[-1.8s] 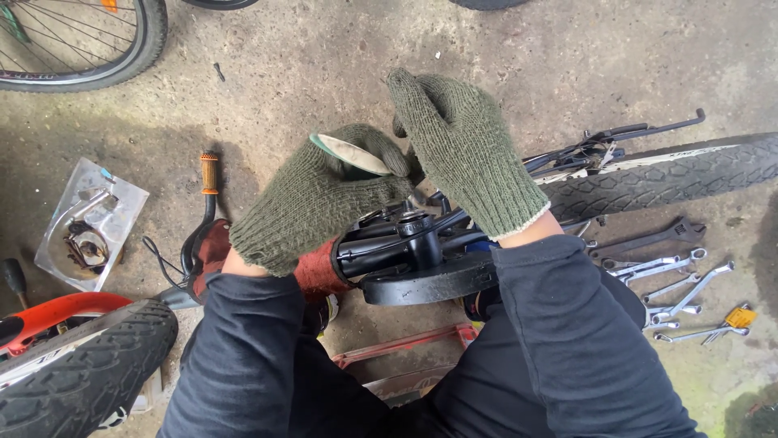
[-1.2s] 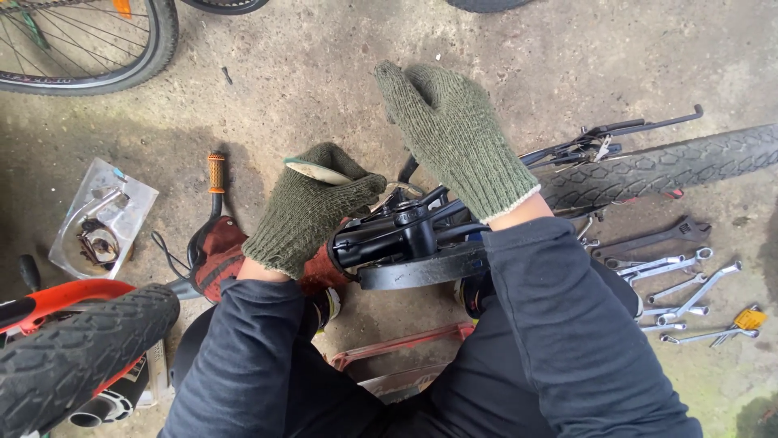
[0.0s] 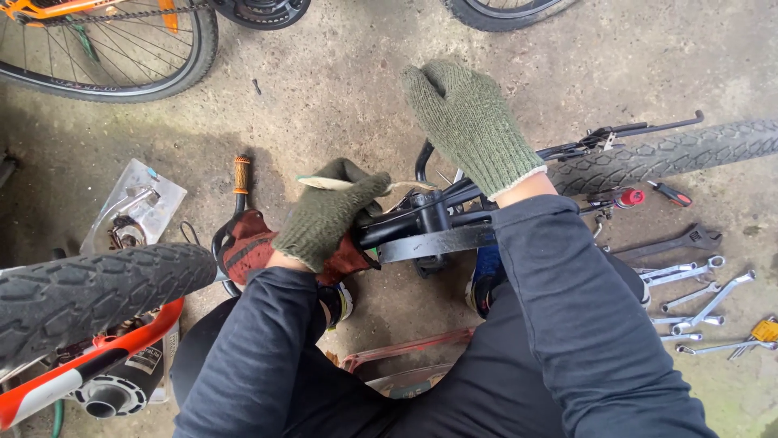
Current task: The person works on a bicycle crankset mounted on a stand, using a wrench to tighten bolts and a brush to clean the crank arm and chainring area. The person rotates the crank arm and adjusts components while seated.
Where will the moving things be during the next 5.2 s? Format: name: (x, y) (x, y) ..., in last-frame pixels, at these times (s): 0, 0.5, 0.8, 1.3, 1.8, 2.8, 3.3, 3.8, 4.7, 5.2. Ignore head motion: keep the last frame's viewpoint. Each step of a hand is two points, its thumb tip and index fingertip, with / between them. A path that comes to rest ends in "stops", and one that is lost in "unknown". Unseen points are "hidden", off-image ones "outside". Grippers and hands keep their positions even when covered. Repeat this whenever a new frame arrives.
white and green toothbrush: (360, 186) (366, 183) (367, 178) (357, 179) (368, 182) (351, 186) (359, 187) (390, 203) (377, 187) (365, 175)
left hand: (381, 183)/(368, 191) (391, 182)/(374, 190) (391, 180)/(374, 187) (378, 182)/(365, 188) (394, 181)/(386, 180) (384, 184)/(402, 173) (395, 183)/(410, 176) (403, 217)/(423, 190) (406, 202)/(407, 180) (393, 186)/(391, 178)
right hand: (409, 78)/(420, 97) (414, 83)/(423, 99) (417, 86)/(429, 109) (414, 87)/(427, 103) (414, 88)/(429, 112) (414, 88)/(428, 110) (411, 86)/(418, 106) (414, 87)/(426, 112) stops

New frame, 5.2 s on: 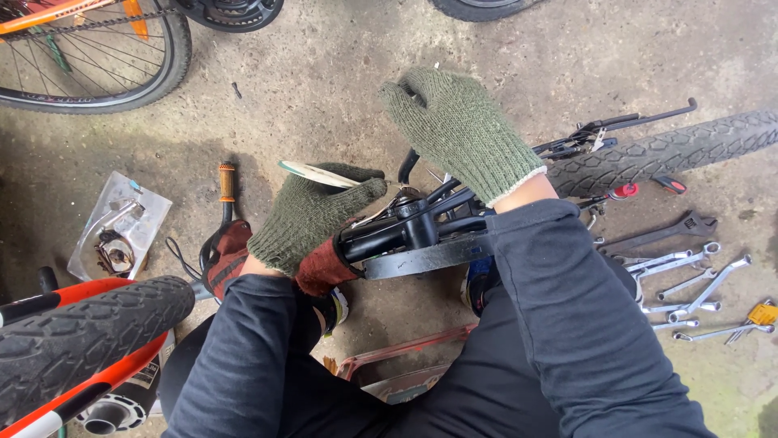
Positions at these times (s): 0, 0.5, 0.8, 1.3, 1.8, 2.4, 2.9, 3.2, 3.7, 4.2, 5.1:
white and green toothbrush: (346, 184) (347, 188) (350, 194) (363, 206) (366, 218) (366, 238) (367, 227) (331, 197) (353, 204) (347, 204) (350, 197)
left hand: (375, 195)/(375, 185) (369, 205)/(377, 189) (378, 209)/(386, 193) (388, 221)/(399, 197) (379, 237)/(393, 204) (393, 243)/(412, 202) (402, 222)/(406, 218) (376, 174)/(393, 209) (397, 187)/(407, 206) stops
right hand: (390, 94)/(407, 116) (390, 95)/(402, 111) (392, 92)/(401, 114) (389, 93)/(402, 113) (390, 98)/(401, 108) (389, 94)/(404, 111) (390, 96)/(404, 106) (389, 96)/(407, 109) (398, 100)/(413, 106) (399, 110)/(413, 103) (419, 108)/(431, 100)

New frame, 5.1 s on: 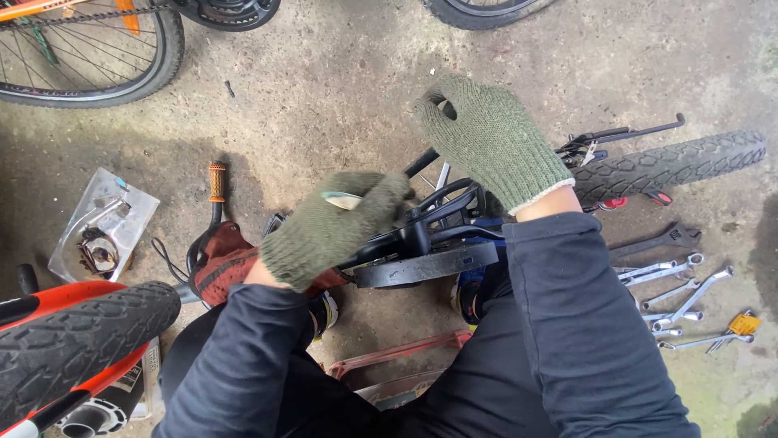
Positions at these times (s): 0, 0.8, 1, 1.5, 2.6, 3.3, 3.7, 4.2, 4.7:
white and green toothbrush: (353, 202) (360, 192) (335, 182) (328, 177) (350, 174) (332, 166) (326, 162) (331, 164) (337, 169)
black bicycle crank arm: (427, 158) (424, 159) (425, 161) (430, 166) (427, 174) (428, 175) (431, 174) (439, 166) (439, 166)
left hand: (398, 189)/(406, 214) (401, 181)/(410, 206) (378, 169)/(393, 194) (370, 163)/(378, 187) (385, 155)/(389, 155) (361, 140)/(371, 146) (353, 137)/(370, 144) stops
right hand: (423, 113)/(434, 106) (429, 113)/(434, 110) (431, 118)/(438, 110) (449, 119)/(449, 114) (436, 145)/(457, 145) (440, 145)/(459, 140) (436, 145)/(455, 142) (396, 185)/(412, 181) (405, 202)/(410, 186)

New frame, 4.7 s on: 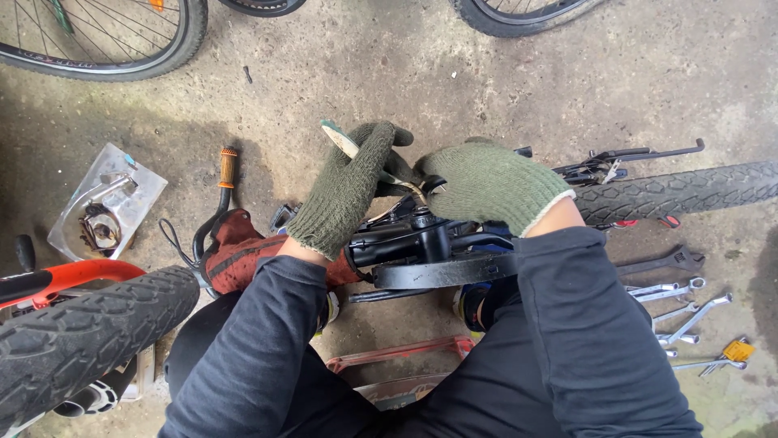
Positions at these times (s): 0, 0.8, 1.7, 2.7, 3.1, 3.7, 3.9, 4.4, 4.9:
white and green toothbrush: (365, 159) (374, 166) (370, 172) (372, 174) (355, 174) (352, 180) (349, 177) (370, 180) (393, 204)
left hand: (388, 130)/(402, 137) (357, 109)/(356, 107) (342, 114)/(347, 110) (334, 111)/(343, 105) (304, 100)/(314, 92) (285, 104)/(312, 111) (274, 105)/(302, 111) (316, 104)/(335, 111) (378, 193)/(369, 189)
right hand: (427, 199)/(431, 183) (435, 194)/(431, 189) (434, 195)/(435, 185) (437, 198)/(440, 189) (414, 200)/(416, 188) (416, 212)/(423, 202) (412, 203)/(418, 193) (449, 208)/(442, 191) (445, 203)/(444, 200)

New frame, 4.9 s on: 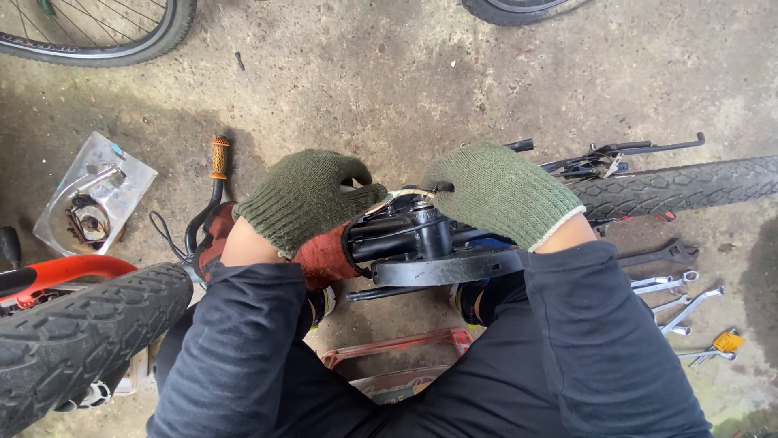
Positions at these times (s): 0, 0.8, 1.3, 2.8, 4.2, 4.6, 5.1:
left hand: (372, 187)/(362, 182) (359, 141)/(357, 123) (403, 202)/(403, 192) (407, 201)/(403, 206) stops
right hand: (441, 197)/(440, 194) (446, 197)/(432, 188) (439, 198)/(424, 198) (433, 198)/(427, 194) (436, 198)/(434, 197) stops

